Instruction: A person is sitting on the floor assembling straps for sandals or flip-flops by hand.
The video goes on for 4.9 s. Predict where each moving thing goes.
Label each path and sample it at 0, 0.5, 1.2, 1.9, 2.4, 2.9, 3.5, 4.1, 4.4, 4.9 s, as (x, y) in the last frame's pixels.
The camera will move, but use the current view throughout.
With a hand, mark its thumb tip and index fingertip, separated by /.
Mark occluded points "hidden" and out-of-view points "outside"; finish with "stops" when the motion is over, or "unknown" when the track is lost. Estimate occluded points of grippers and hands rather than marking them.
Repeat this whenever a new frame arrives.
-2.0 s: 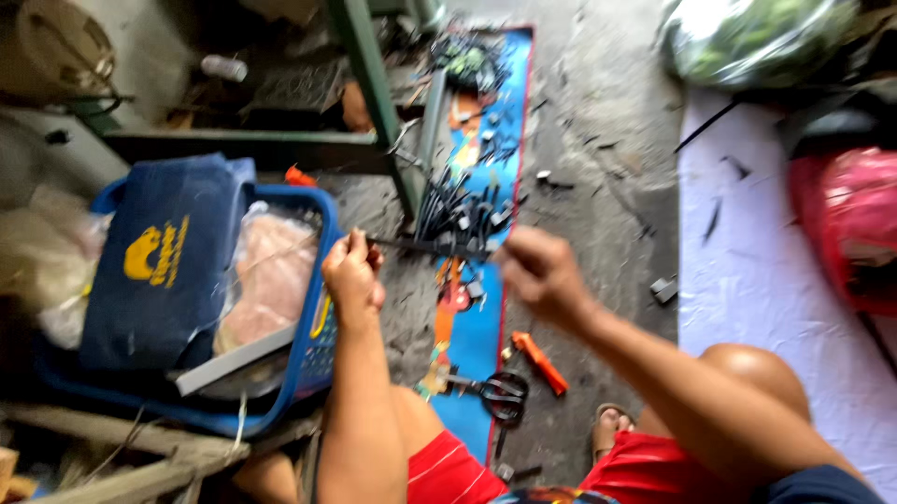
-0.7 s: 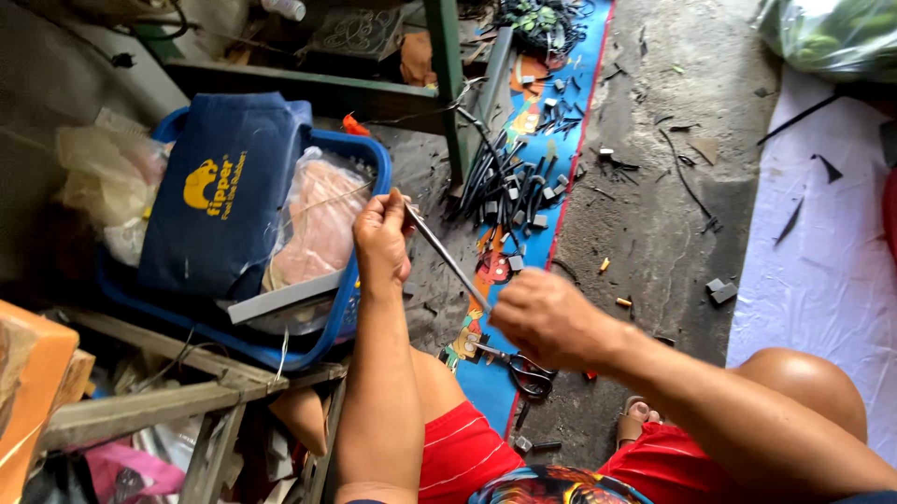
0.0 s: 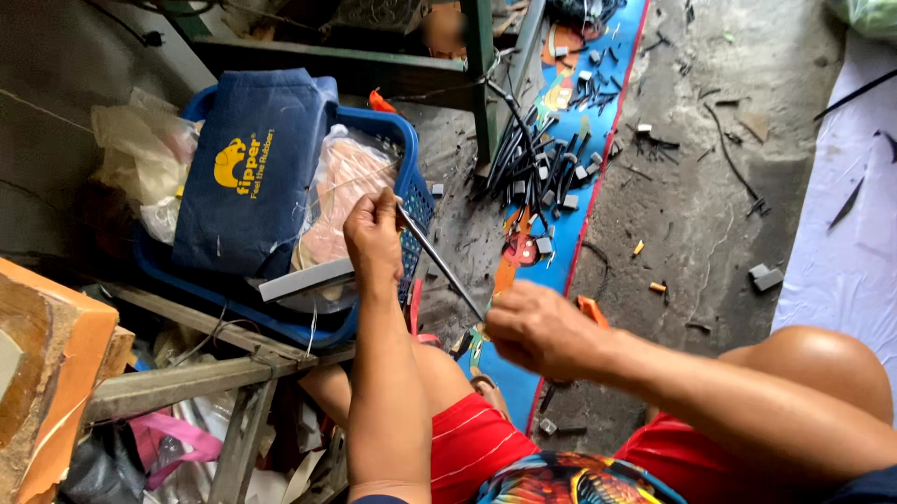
orange plastic strip: (593, 312) (593, 312) (593, 312) (593, 312) (593, 312) (593, 312) (559, 351) (552, 384) (567, 387) (561, 400)
gray foam strip: (307, 279) (307, 279) (307, 279) (314, 289) (557, 160) (556, 257) (559, 277) (608, 351) (599, 380) (584, 423)
thin metal wire: hidden hidden hidden hidden hidden hidden (536, 297) (535, 338) (552, 337) (549, 330)
left hand: (385, 188)/(396, 202) (382, 192)/(389, 209) (380, 205)/(377, 211) (536, 353)/(519, 353) (536, 346)/(524, 338) (522, 381)/(514, 361) (565, 387)/(559, 372) (559, 394)/(557, 374) (578, 410)/(566, 366) (569, 416)/(557, 360)
right hand: (498, 333)/(507, 344) (497, 322)/(512, 325) (510, 283)/(532, 277) (357, 286)/(335, 262) (544, 198)/(552, 196) (550, 294)/(553, 284) (527, 312)/(540, 306) (609, 365)/(609, 335) (593, 416)/(567, 406) (588, 438)/(568, 413)

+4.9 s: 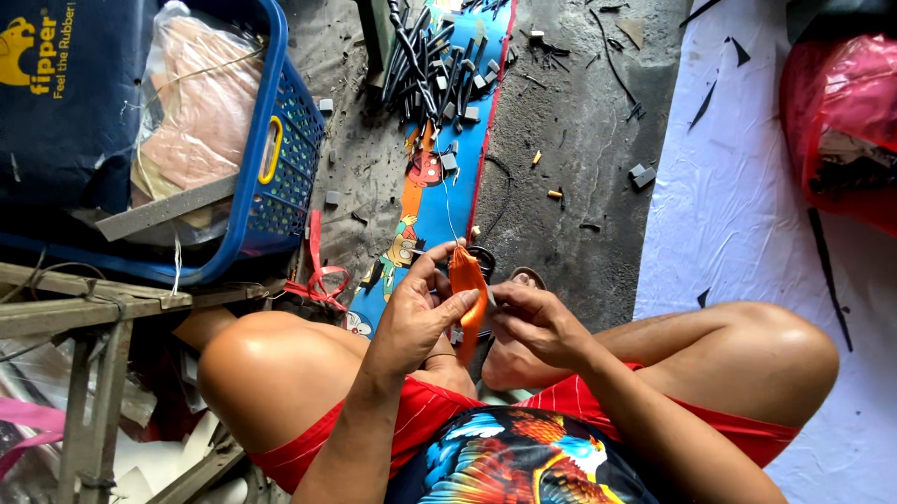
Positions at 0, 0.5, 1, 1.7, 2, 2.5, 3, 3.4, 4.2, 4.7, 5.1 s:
orange plastic strip: (468, 294) (470, 285) (482, 292) (475, 290) (483, 289) (490, 288) (482, 269) (478, 243) (491, 248) stops
gray foam strip: (489, 297) hidden hidden (477, 349) (484, 355) (495, 364) (485, 351) (490, 355) (510, 358) (515, 363) (528, 392)
thin metal wire: (448, 210) (447, 208) (454, 209) (452, 211) (459, 212) (463, 206) (461, 203) (460, 207) (467, 207) stops
left hand: (474, 293)/(459, 243) (478, 293)/(465, 238) (473, 278)/(449, 241) (459, 253)/(464, 256) (464, 249)/(468, 246) (470, 247)/(478, 248) (470, 241)/(476, 244) (470, 243)/(478, 244) (485, 254)/(484, 244) (489, 255)/(495, 257) (483, 255)/(477, 243)
right hand: (494, 315)/(474, 294) (482, 303)/(466, 273) (466, 271)/(461, 253) (466, 258)/(469, 249) (474, 255)/(473, 251) (488, 254)/(500, 248) (493, 265)/(500, 240) (480, 269)/(480, 243) (478, 263)/(474, 262) (482, 278)/(477, 293) (484, 283)/(495, 295)

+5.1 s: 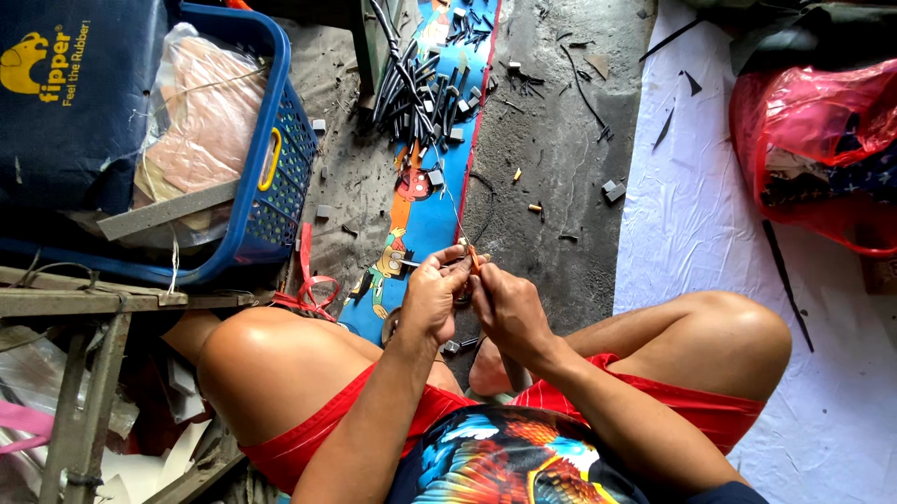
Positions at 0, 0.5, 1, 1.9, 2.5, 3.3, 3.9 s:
orange plastic strip: (475, 262) (472, 255) (459, 318) (457, 320) (457, 315) (490, 326) (501, 312)
gray foam strip: (516, 372) hidden hidden (449, 356) (467, 359) (492, 364) (505, 367)
black tubular strap: hidden hidden hidden (430, 209) (433, 215) (448, 223) (466, 225)
thin metal wire: (455, 213) (451, 208) (440, 229) (408, 138) (413, 141) (421, 146) (439, 148)
left hand: (471, 257)/(464, 249) (479, 261)/(478, 255) (458, 264)/(456, 265) (458, 268)/(455, 271) (457, 269)/(452, 274) (482, 293)/(467, 282) (496, 285)/(486, 272)
right hand: (472, 281)/(482, 293) (472, 286)/(482, 295) (442, 129)/(434, 151) (430, 250)/(431, 244) (437, 256)/(440, 253) (464, 270)/(471, 290) (499, 332)/(515, 333)

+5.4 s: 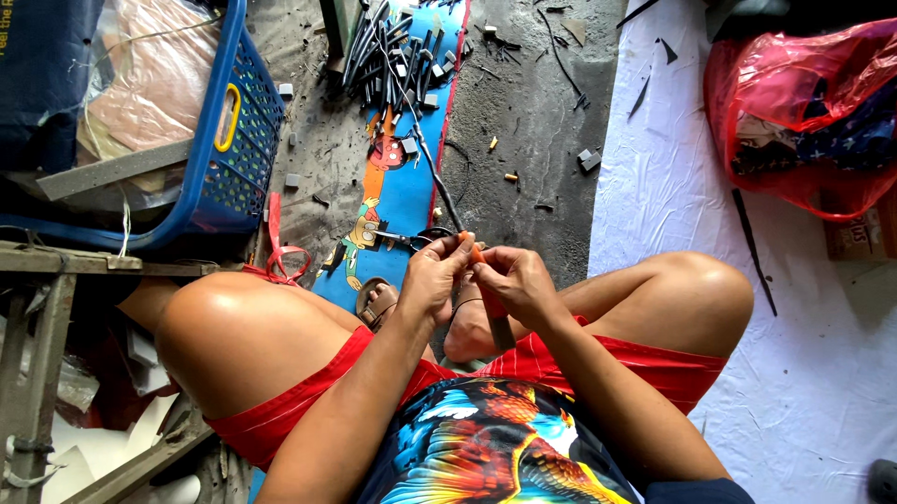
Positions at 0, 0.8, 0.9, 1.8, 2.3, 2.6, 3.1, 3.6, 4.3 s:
orange plastic strip: (478, 258) hidden hidden (500, 269) (508, 276) (514, 276) hidden hidden (535, 288)
gray foam strip: (499, 322) (488, 312) (494, 317) (507, 324) (522, 330) (529, 329) (536, 319) (523, 337) hidden
black tubular strap: (442, 189) (433, 198) (438, 201) (460, 201) (468, 212) (473, 213) (476, 198) (470, 210) (496, 223)
thin metal wire: (405, 101) (402, 122) (407, 127) (423, 120) (427, 126) (431, 126) (433, 123) (428, 129) (452, 140)
left hand: (473, 234)/(472, 235) (467, 258)/(467, 259) (469, 271)/(472, 268) (486, 234)/(492, 236) (496, 258)/(508, 257) (504, 262)/(512, 257) (492, 307)/(496, 303) (480, 213)/(491, 216) (529, 260)/(531, 252)
right hand: (474, 268)/(467, 264) (437, 235)/(444, 247) (451, 241)/(456, 260) (494, 288)/(489, 310) (505, 285)/(494, 306) (515, 289)/(503, 313) (491, 238)/(504, 251) (491, 267)/(498, 285) (535, 296)/(530, 294)

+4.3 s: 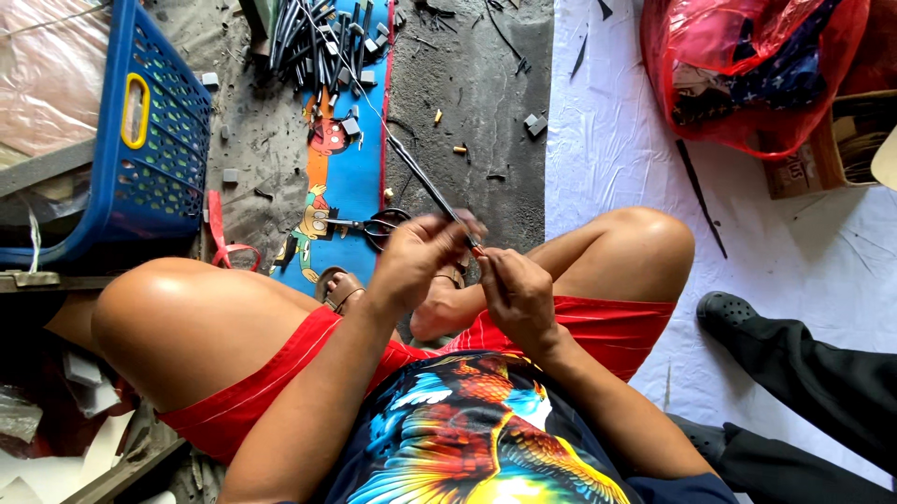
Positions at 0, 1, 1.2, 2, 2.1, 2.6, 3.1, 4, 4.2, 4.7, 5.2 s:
orange plastic strip: (478, 252) hidden hidden (490, 261) (491, 260) hidden hidden hidden (403, 171) (408, 174) (409, 177)
black tubular strap: (430, 190) (427, 189) (433, 199) (446, 203) (445, 201) (446, 204) (443, 211) (436, 216) (438, 223) (446, 229) (451, 236)
thin metal wire: (371, 108) (367, 107) (368, 109) (382, 118) (384, 117) (384, 120) (382, 124) (375, 133) (374, 133) (374, 127) (372, 124)
left hand: (469, 225)/(472, 217) (461, 223)/(476, 224) (462, 227)/(478, 223) (478, 233)/(481, 223) (476, 231)/(481, 223) (481, 233)/(486, 226) (499, 254)/(499, 275) (424, 184)/(439, 190) (428, 196)/(443, 201) (434, 200)/(447, 202) (434, 196)/(442, 196)
right hand: (477, 260)/(472, 258) (485, 254)/(474, 280) (484, 266)/(476, 294) (483, 283)/(501, 259) (480, 293)/(506, 250) (492, 265)/(496, 254) (486, 299)/(497, 277) (470, 268)/(471, 304) (468, 276)/(477, 306) (475, 278)/(480, 309) (481, 286)/(489, 313)

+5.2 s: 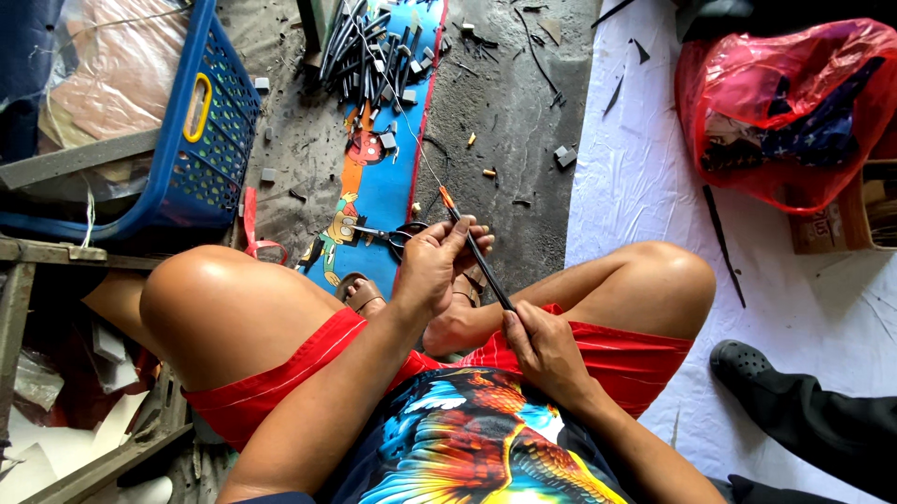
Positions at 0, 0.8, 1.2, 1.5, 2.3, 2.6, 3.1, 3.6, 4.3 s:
orange plastic strip: (447, 199) (425, 186) (420, 192) (405, 197) (370, 186) (342, 177) (329, 183) stops
gray foam strip: hidden hidden hidden hidden hidden hidden (377, 306) (331, 242) (264, 146)
black tubular strap: (481, 259) (456, 217) (431, 202) (418, 198) (389, 183) (364, 179) (359, 244) (332, 211) (293, 162)
thin metal wire: (419, 146) (406, 147) (389, 140) (374, 140) (342, 126) (325, 143) (312, 148) (311, 146) (307, 132)
left hand: (468, 219)/(475, 219) (437, 183)/(441, 185) (419, 173)/(426, 186) (402, 169)/(407, 187) (351, 165)/(355, 176) (330, 186)/(328, 189) (318, 203)/(320, 194) (334, 208)/(322, 186) (331, 200)/(330, 192)
right hand: (506, 312)/(512, 338) (449, 227)/(446, 207) (435, 205)/(416, 206) (416, 201)/(406, 202) (375, 194)/(373, 194) (357, 192)/(355, 183) (346, 187)/(347, 197) (335, 191)/(333, 193) (328, 195)/(334, 190)

